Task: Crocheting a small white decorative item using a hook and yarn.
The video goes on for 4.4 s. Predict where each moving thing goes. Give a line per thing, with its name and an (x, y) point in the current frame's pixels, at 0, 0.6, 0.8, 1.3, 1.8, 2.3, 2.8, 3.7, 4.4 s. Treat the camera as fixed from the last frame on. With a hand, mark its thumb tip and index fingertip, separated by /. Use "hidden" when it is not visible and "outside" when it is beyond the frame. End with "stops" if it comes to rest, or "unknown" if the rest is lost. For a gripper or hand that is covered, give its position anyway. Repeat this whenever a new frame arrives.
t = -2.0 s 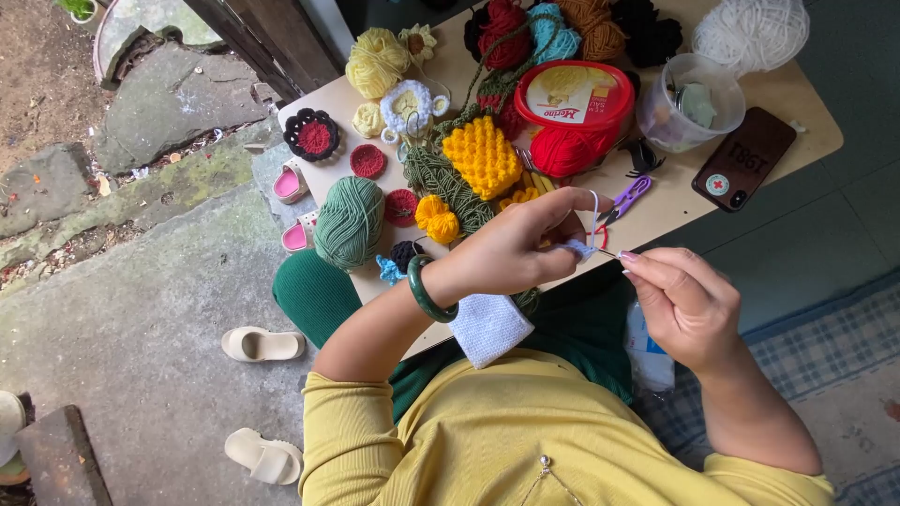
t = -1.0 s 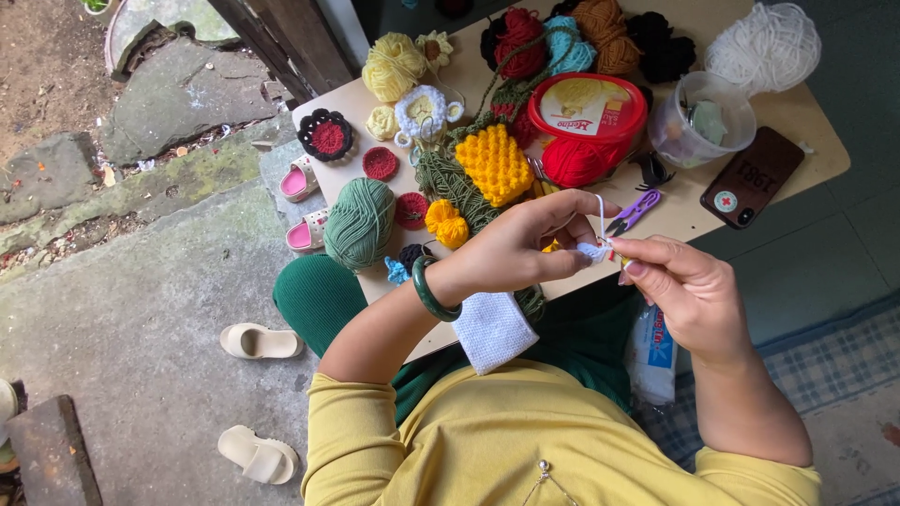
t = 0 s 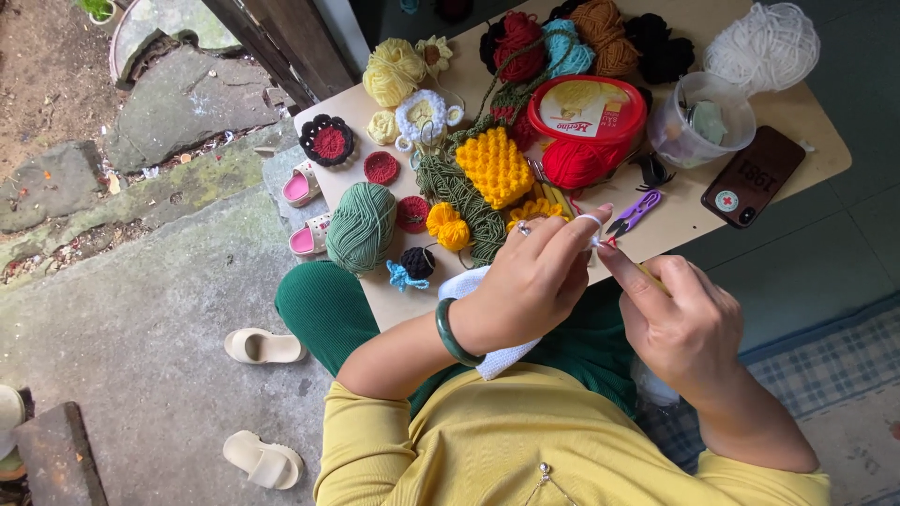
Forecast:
white crocheted piece with strap: (503, 356) (502, 360) (491, 338) (489, 344) (479, 318) (474, 319) (479, 347) (472, 329) (473, 340)
yellow-handled crochet hook: (640, 270) (594, 259) (572, 240) (576, 241) (596, 234) (581, 224) (572, 234) (573, 258) (563, 260)
left hand: (579, 251)/(605, 211) (578, 240)/(578, 203) (565, 250)/(561, 190) (547, 242)/(558, 196) (550, 225)/(577, 192) (539, 221)/(559, 193) (553, 233)/(555, 188) (529, 255)/(560, 221) (530, 270)/(558, 230)
right hand: (645, 266)/(605, 246) (601, 256)/(593, 238) (584, 251)/(578, 241) (599, 257)/(566, 236) (602, 237)/(580, 211) (581, 223)/(559, 194) (584, 229)/(572, 198) (592, 265)/(582, 257) (593, 274)/(566, 259)

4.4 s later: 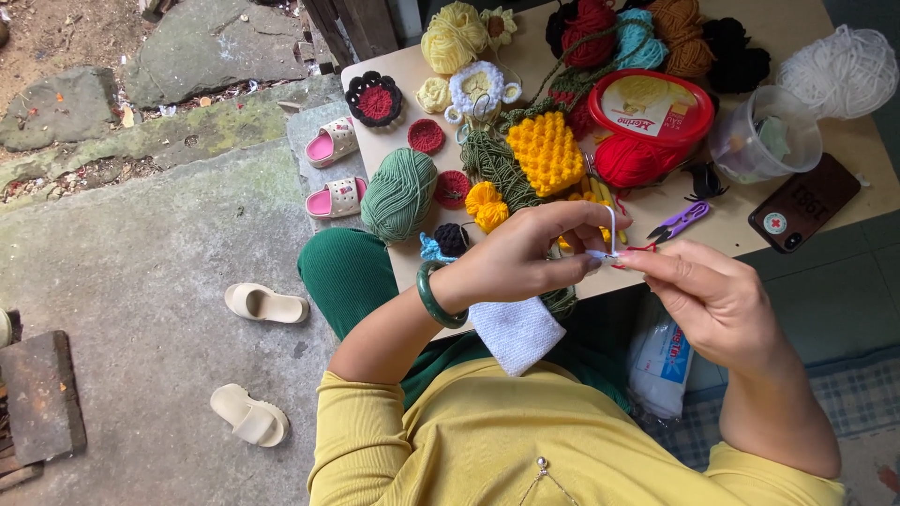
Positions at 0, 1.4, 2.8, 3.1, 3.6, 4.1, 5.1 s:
white crocheted piece with strap: (516, 326) (524, 333) (518, 328) (518, 329) (532, 302) (440, 241) (543, 304)
yellow-handled crochet hook: (619, 259) (614, 235) (635, 264) (651, 288) (602, 206) (614, 219) (633, 241)
left hand: (586, 263)/(626, 226) (596, 238)/(612, 197) (589, 269)/(631, 229) (591, 277)/(627, 252) (558, 233)/(585, 174) (556, 363)/(596, 314) (622, 248)/(646, 214)
right hand: (649, 277)/(624, 257) (641, 254)/(615, 233) (649, 273)/(641, 263) (658, 294)/(646, 280) (612, 227)/(596, 199) (660, 321)/(628, 312) (686, 271)/(649, 250)

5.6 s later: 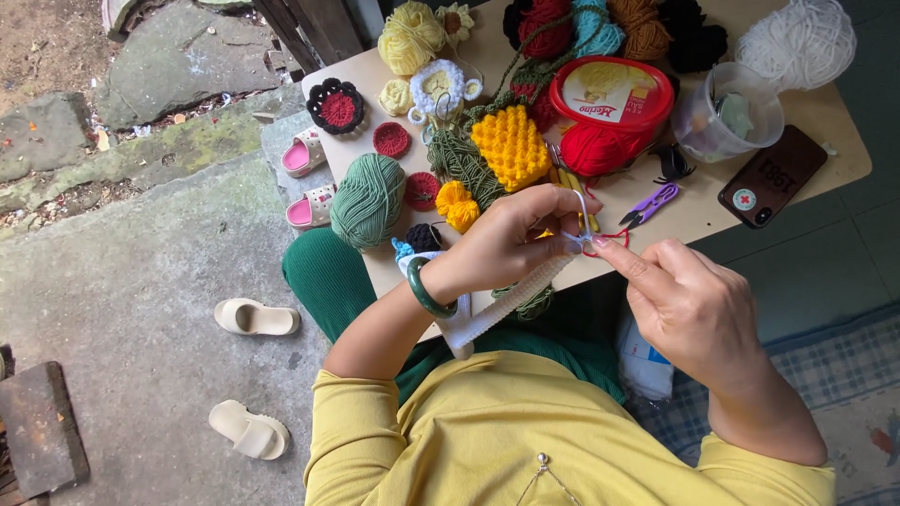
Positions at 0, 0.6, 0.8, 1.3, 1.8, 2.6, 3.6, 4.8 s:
white crocheted piece with strap: (499, 309) (488, 322) (480, 332) (451, 282) (496, 310) (490, 325) (481, 309) (483, 317)
yellow-handled crochet hook: (596, 242) (607, 241) (604, 240) (602, 251) (627, 255) (609, 249) (608, 259) (612, 262)
left hand: (579, 244)/(597, 209) (583, 242)/(593, 220) (580, 238)/(596, 224) (593, 235)/(588, 174) (578, 249)/(585, 176) (594, 261)/(608, 197) (561, 251)/(599, 223) (584, 268)/(618, 240)
right hand: (652, 264)/(599, 241) (629, 265)/(604, 243) (618, 262)/(599, 243) (613, 248)/(604, 232) (626, 255)/(593, 232) (608, 255)/(606, 232) (623, 277)/(614, 263) (621, 280)/(606, 253)

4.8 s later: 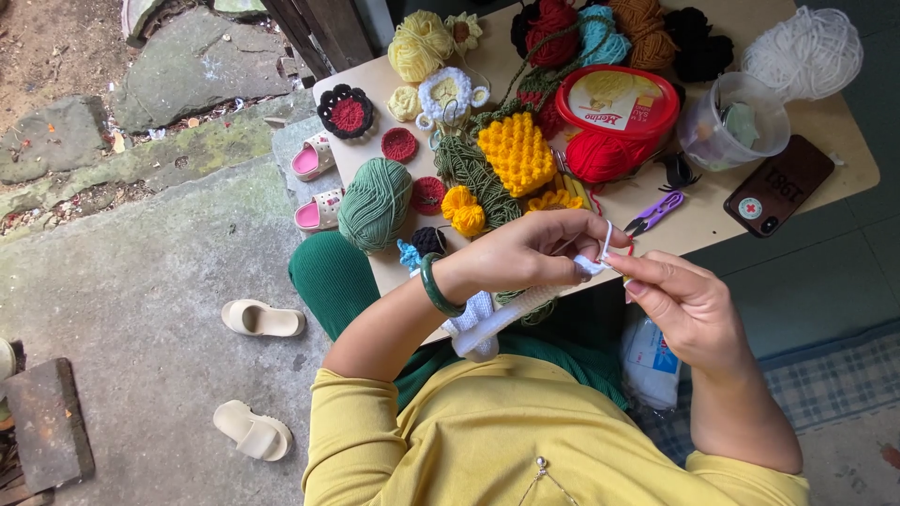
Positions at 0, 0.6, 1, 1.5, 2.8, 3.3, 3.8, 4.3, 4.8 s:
white crocheted piece with strap: (489, 320) (483, 323) (456, 280) (503, 330) (506, 326) (506, 321) (539, 284) (567, 275) (576, 285)
yellow-handled crochet hook: (619, 268) (602, 269) (612, 251) (623, 257) (628, 260) (628, 267) (652, 270) (731, 170) (731, 174)
left hand: (590, 274)/(625, 247) (566, 277)/(613, 249) (589, 262)/(618, 227) (615, 258)/(621, 211) (607, 261)/(618, 208) (579, 262)/(607, 245) (611, 274)/(638, 230) (687, 195)/(709, 107) (680, 226)/(721, 118)
right hand: (628, 287)/(613, 260) (644, 292)/(605, 270) (651, 275)/(614, 250) (627, 262)/(619, 241) (625, 265)/(623, 242) (643, 279)/(637, 270) (655, 276)/(647, 260) (704, 189)/(723, 149) (723, 192)/(717, 150)

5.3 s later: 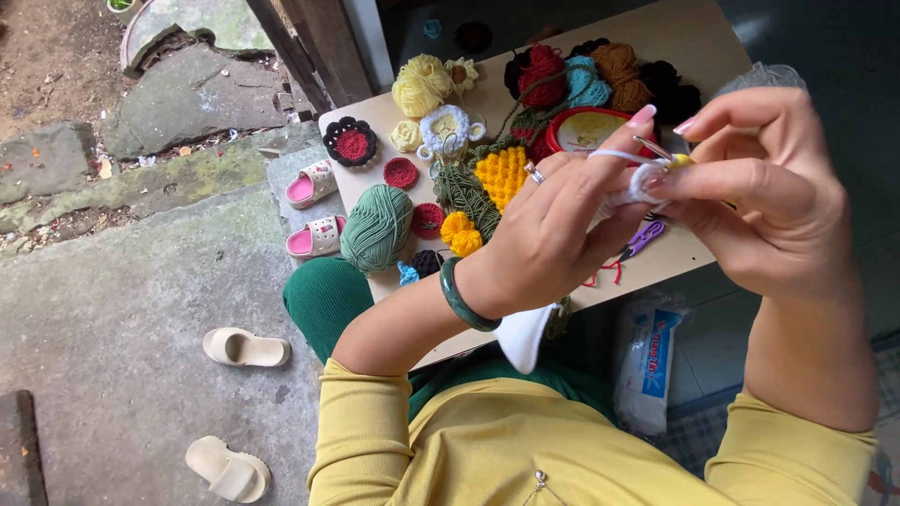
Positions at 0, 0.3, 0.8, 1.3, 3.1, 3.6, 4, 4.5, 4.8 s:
white crocheted piece with strap: (529, 323) (537, 277) (549, 259) (537, 268) (508, 288) stops
yellow-handled crochet hook: (678, 160) (676, 150) (711, 166) (652, 180) (575, 180) stops
ball of white yarn: (762, 79) (762, 79) hidden hidden (755, 109) (649, 132) (543, 156) (547, 154) (557, 106)
left hand: (643, 202)/(638, 136) (646, 191)/(622, 74) (616, 197)/(617, 34) (480, 240)/(487, 191) (510, 202)/(512, 199) (489, 173)/(535, 181) (453, 176)/(519, 172) (458, 174)/(525, 167) (476, 178)/(545, 182)
right hand: (652, 198)/(659, 184) (687, 156)/(685, 117) (640, 203)/(688, 72) (609, 199)/(614, 173) (748, 110)/(827, 85) unknown

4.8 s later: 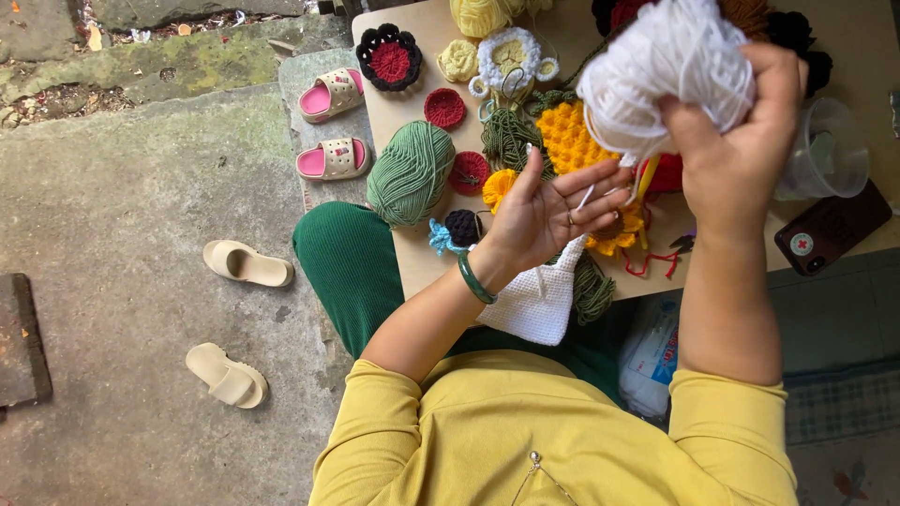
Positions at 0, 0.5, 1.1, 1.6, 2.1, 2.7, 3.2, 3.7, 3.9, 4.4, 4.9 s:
ball of white yarn: (665, 76) (624, 60) (647, 52) (688, 40) (699, 38) (685, 27) outside outside outside outside outside
left hand: (531, 147)/(615, 167) (543, 157)/(605, 173) (573, 189)/(606, 182) (582, 214)/(602, 184) (590, 222)/(597, 180) (578, 199)/(584, 176) (585, 139)/(581, 147) (693, 35)/(666, 47) (729, 19)/(719, 19) (718, 61)/outside outside
right hand: (666, 94)/(722, 69) (622, 71)/(680, 37) (641, 59)/(702, 28) (691, 43)/outside (698, 37)/outside (684, 29)/outside outside unknown

